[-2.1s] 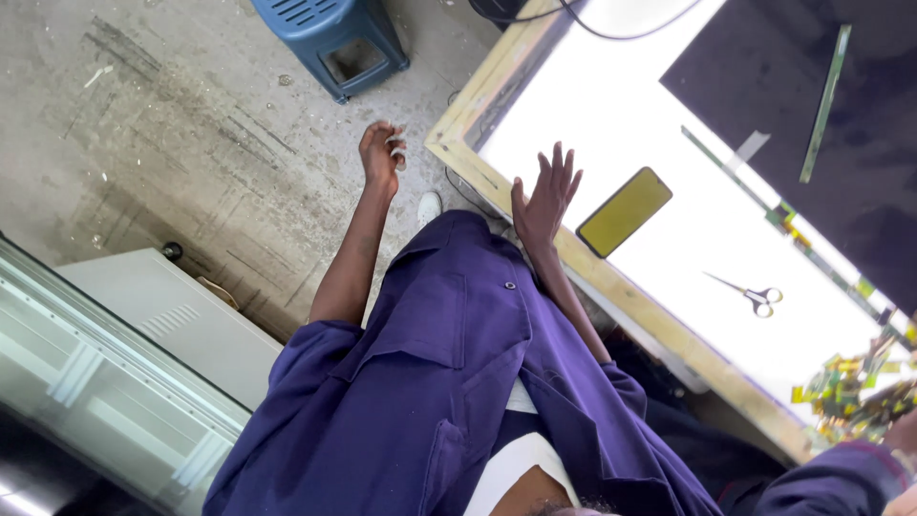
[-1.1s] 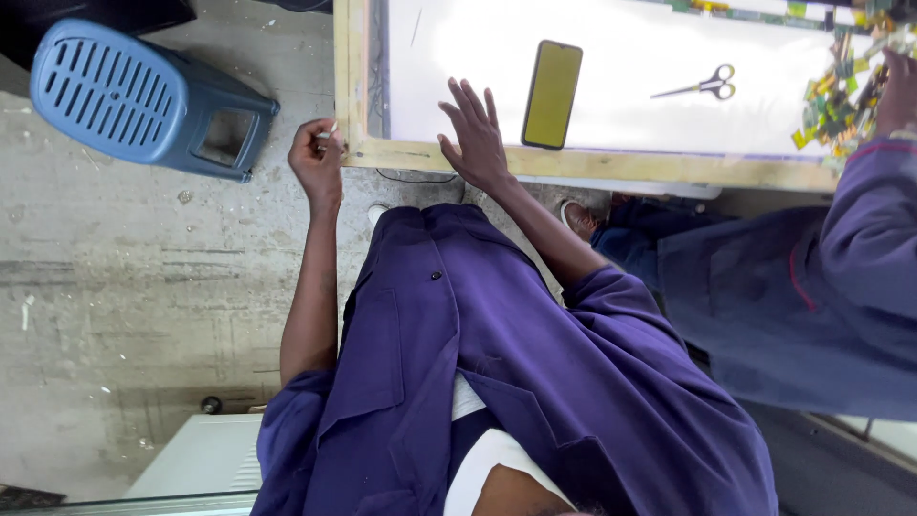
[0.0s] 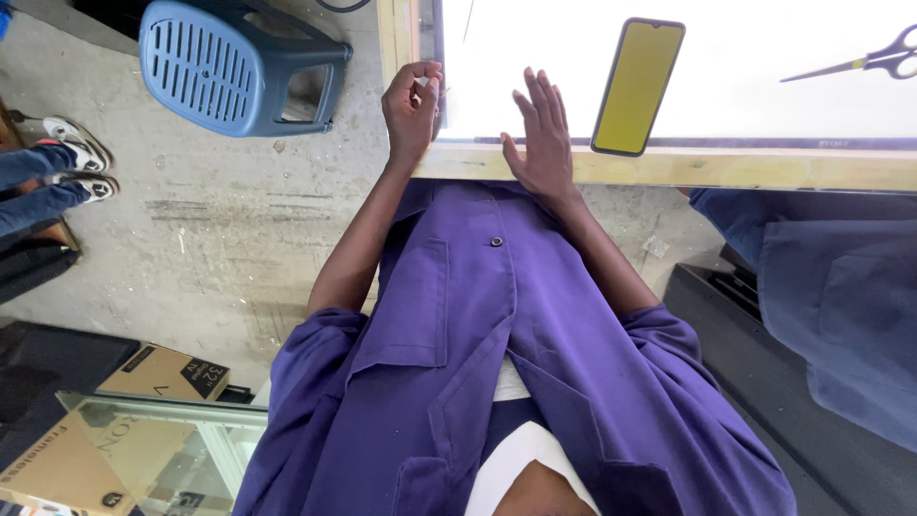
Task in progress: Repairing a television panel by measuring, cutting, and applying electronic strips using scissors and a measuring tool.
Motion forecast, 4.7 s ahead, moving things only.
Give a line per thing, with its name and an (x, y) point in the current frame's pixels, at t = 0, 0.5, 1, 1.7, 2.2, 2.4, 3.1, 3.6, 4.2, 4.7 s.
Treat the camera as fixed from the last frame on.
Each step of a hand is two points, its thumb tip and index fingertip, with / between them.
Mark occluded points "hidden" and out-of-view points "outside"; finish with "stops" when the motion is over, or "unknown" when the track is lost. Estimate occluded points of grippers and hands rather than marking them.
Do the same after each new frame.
black hot air gun cable: (341, 7) (355, 1) outside outside stops
left hand: (431, 81)/(440, 70) (358, 11)/(349, 9) outside outside unknown
right hand: (501, 129)/(512, 87) (484, 88)/(497, 61) (483, 105)/(489, 77) outside outside outside outside outside outside outside

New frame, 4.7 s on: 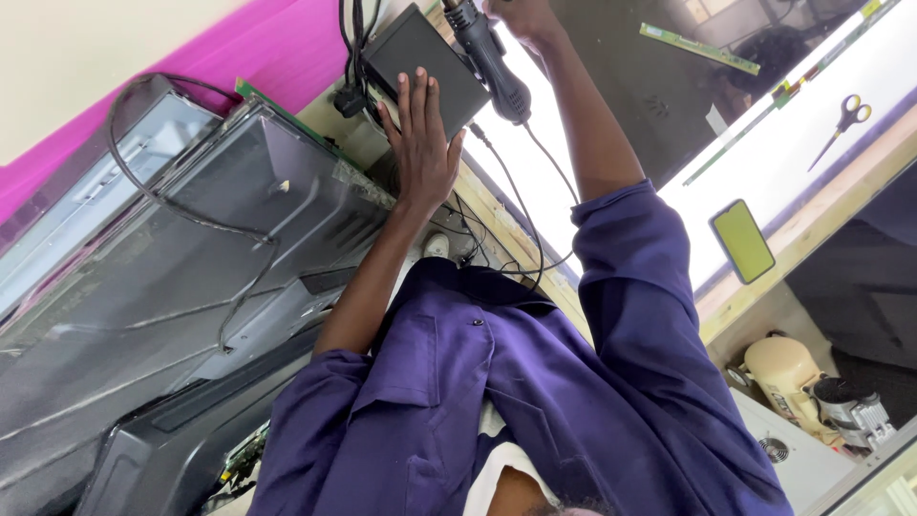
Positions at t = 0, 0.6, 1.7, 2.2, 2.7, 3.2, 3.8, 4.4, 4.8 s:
black hot air gun cable: (519, 284) (519, 284) (519, 284) (519, 284) (519, 284) (519, 284) (519, 284) (519, 284) (537, 323)
black hot air rework station: (426, 72) (429, 71) (429, 72) (429, 71) (430, 73) (455, 98) (426, 104) stops
left hand: (466, 125)/(434, 80) (468, 128)/(435, 78) (467, 125)/(436, 76) (467, 125)/(436, 76) (467, 125)/(436, 76) (480, 131)/(449, 85) (510, 204)/(492, 163) (491, 269)/(489, 288) (543, 320)/(545, 286)
right hand: (480, 3)/outside (449, 32)/outside (478, 12)/outside (476, 11)/outside (448, 45)/(438, 5) unknown

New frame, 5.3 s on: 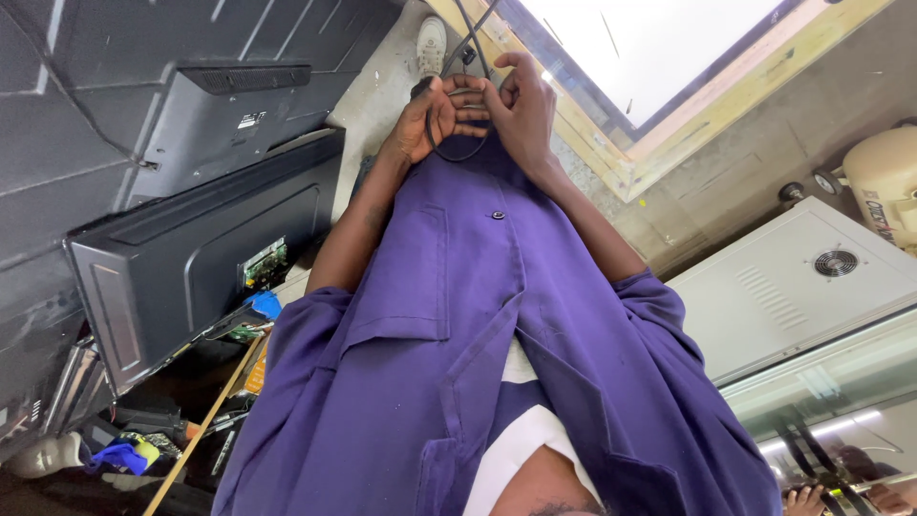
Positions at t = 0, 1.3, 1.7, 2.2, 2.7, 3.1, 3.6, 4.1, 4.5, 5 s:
black hot air gun cable: (441, 146) (430, 68) (382, 27) (363, 15) outside stops
left hand: (433, 75)/(479, 86) (416, 37)/(431, 49) (348, 37)/(332, 43) (328, 1)/(317, 9) outside outside outside outside outside outside
right hand: (483, 81)/(491, 71) (436, 92)/(432, 84) (423, 50)/(419, 46) outside outside outside outside outside outside outside

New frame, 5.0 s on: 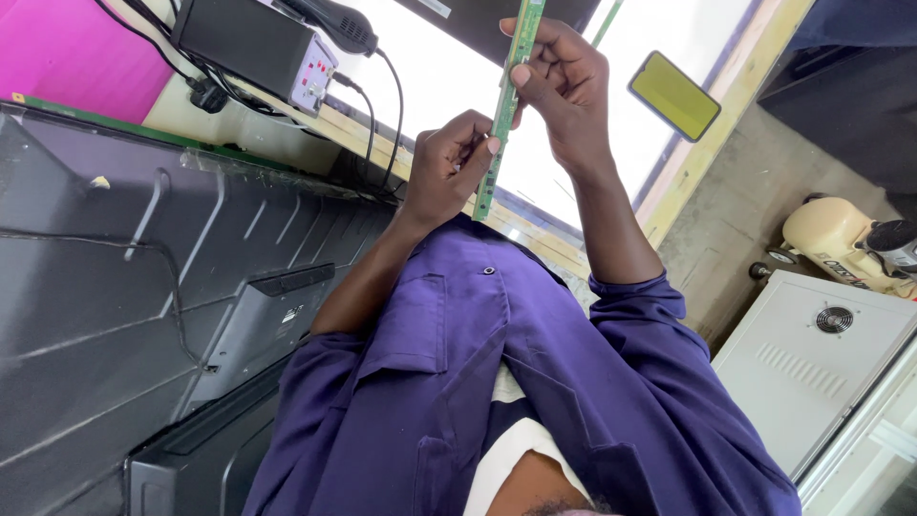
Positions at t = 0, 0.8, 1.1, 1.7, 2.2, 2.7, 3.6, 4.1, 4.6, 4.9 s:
narrow green circuit board strip: (513, 79) (504, 78) (475, 35) outside outside outside outside outside hidden hidden
left hand: (497, 137)/(497, 149) (489, 141)/(484, 159) (457, 109)/(463, 120) (408, 66)/(423, 64) (437, 128)/(427, 144) (433, 127)/(426, 143) (432, 127)/(425, 142) (432, 128)/(424, 144) (436, 129)/(428, 142) (437, 130)/(432, 141)
right hand: (510, 68)/(505, 28) (502, 76)/(497, 36) (492, 91)/(478, 108) outside outside outside outside outside outside (444, 62)/(447, 84)

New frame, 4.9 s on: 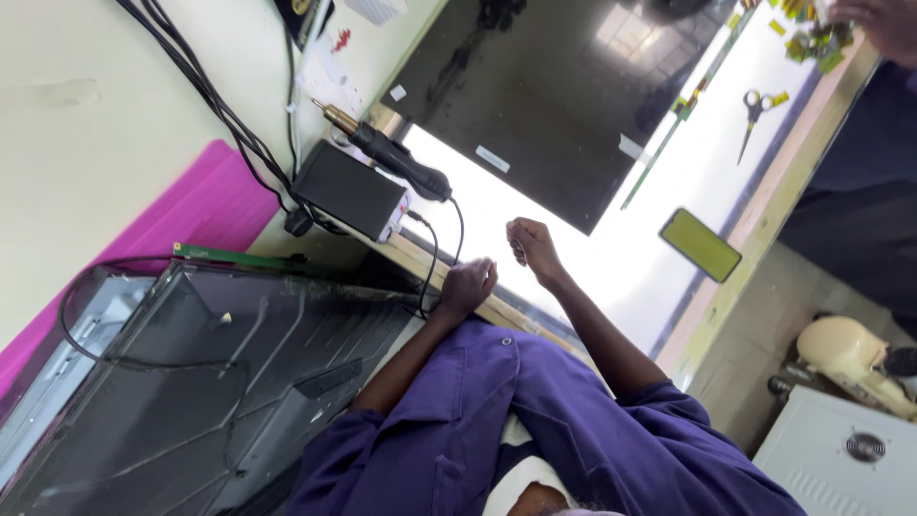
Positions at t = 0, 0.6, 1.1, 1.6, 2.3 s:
right hand: (509, 219)/(510, 236) (591, 308)/(586, 319) (654, 326)/(643, 336) (652, 330)/(642, 341) (647, 324)/(639, 334)

